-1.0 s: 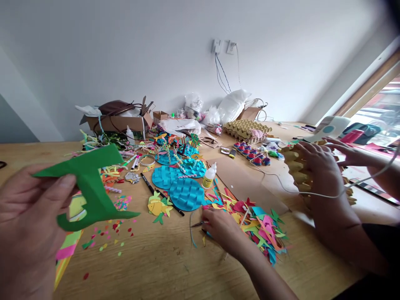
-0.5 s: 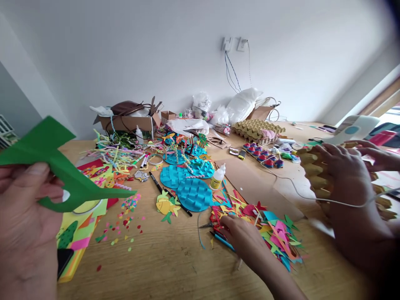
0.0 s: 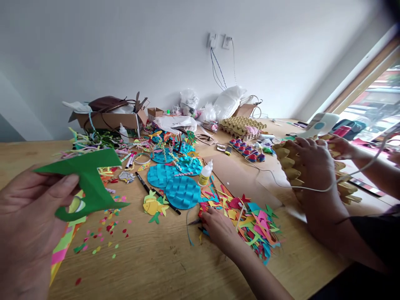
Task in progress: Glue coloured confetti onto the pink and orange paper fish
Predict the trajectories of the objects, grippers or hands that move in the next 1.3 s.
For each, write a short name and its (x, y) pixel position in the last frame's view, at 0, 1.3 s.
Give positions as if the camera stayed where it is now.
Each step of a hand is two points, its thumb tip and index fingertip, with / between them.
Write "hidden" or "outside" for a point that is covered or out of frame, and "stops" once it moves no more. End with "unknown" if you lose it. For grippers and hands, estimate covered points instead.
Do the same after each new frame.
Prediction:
red-handled scissors: (202, 219) (214, 213)
right hand: (206, 224)/(204, 224) (218, 200)/(216, 202)

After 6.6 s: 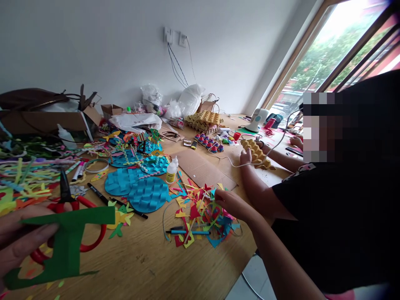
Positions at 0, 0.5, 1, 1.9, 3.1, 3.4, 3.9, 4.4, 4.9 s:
dark green paper sheet: hidden hidden (85, 238) (117, 253) (112, 237) (110, 214) (76, 218) (33, 216) outside
red-handled scissors: hidden hidden (85, 206) (125, 232) (149, 216) (159, 199) (139, 201) (145, 213) (128, 220)
light green paper scrap: (216, 208) (212, 183) (200, 209) stops
right hand: (219, 202)/(217, 204) (223, 184)/(224, 189) (217, 193)/(213, 186) (123, 259)/(117, 246) (138, 230)/(139, 229) (141, 210)/(147, 210) (113, 212)/(125, 210) (134, 214)/(144, 214) (117, 221)/(121, 208)

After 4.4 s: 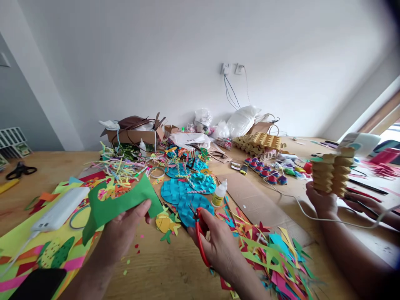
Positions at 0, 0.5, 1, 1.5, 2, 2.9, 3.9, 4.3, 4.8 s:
dark green paper sheet: (142, 204) (123, 193) (125, 196) (123, 199) (134, 203) (141, 202) (146, 203) (148, 202) (153, 205)
red-handled scissors: (199, 231) (188, 232) (180, 237) (191, 243) (185, 244) (184, 241) (186, 240) (186, 239) (188, 238)
right hand: (190, 228)/(198, 231) (180, 229)/(182, 217) (173, 239)/(176, 226) (182, 242)/(189, 253) (177, 250)/(181, 261) (176, 242)/(182, 255) (176, 239)/(186, 255) (177, 238)/(186, 254) (178, 235)/(178, 250)

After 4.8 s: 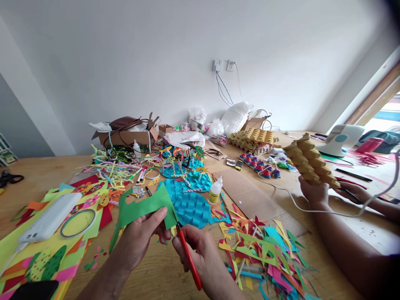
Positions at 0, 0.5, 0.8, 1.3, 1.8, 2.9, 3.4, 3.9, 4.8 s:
dark green paper sheet: (145, 208) (145, 208) (146, 207) (146, 208) (149, 210) (153, 213) (156, 214) (157, 215) (157, 211)
left hand: (170, 210)/(168, 219) (171, 210)/(169, 220) (169, 209)/(168, 220) (169, 208)/(168, 216) (172, 210)/(170, 219) (178, 214)/(177, 225) (179, 215)/(176, 227) (179, 214)/(176, 229) (174, 209)/(173, 220)
right hand: (172, 236)/(174, 251) (174, 235)/(180, 252) (173, 236)/(181, 252) (173, 236)/(181, 251) (175, 231)/(176, 248) (179, 230)/(176, 246) (179, 231)/(177, 245) (181, 229)/(182, 246) (181, 229)/(182, 245)

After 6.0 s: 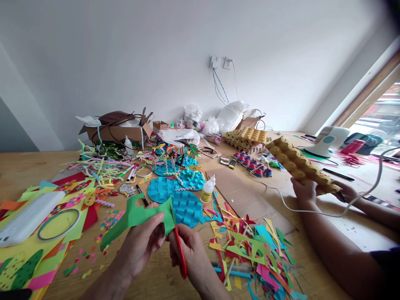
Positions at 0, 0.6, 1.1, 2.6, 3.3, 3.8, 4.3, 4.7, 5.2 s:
dark green paper sheet: (144, 215) (147, 215) (147, 215) (149, 217) (150, 216) (150, 217) (138, 215) (146, 215) (121, 205)
red-handled scissors: (177, 236) (179, 237) (178, 237) (178, 237) (179, 237) (179, 237) (187, 227) (187, 225) (170, 242)
left hand: (166, 213)/(161, 220) (167, 213)/(161, 221) (167, 213)/(161, 221) (168, 215)/(163, 224) (170, 215)/(163, 223) (169, 215)/(163, 224) (165, 211)/(158, 218) (174, 218)/(167, 233) (150, 204)/(147, 211)
right hand: (169, 228)/(169, 245) (170, 228)/(171, 242) (169, 228)/(173, 244) (171, 225)/(174, 242) (171, 224)/(172, 240) (172, 224)/(175, 241) (180, 220)/(176, 227) (174, 229)/(179, 225) (163, 240)/(166, 253)

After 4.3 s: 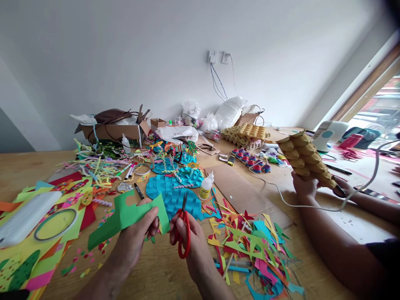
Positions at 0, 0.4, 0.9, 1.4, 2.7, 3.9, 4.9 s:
dark green paper sheet: (134, 214) (142, 214) (115, 204) (120, 205) (124, 206) (133, 207) (135, 208)
red-handled scissors: (184, 224) (185, 222) (167, 240) (166, 242) (167, 241) (168, 238) (170, 237)
left hand: (162, 209)/(154, 216) (171, 216)/(164, 231) (146, 203)/(143, 210) (152, 205)/(151, 202) (156, 205)/(153, 206) (160, 210)/(155, 219) (160, 208)/(156, 218)
right hand: (177, 218)/(173, 224) (171, 227)/(177, 222) (160, 238)/(163, 251) (161, 242)/(163, 253) (161, 238)/(163, 252) (161, 233)/(163, 248) (162, 231)/(163, 246)

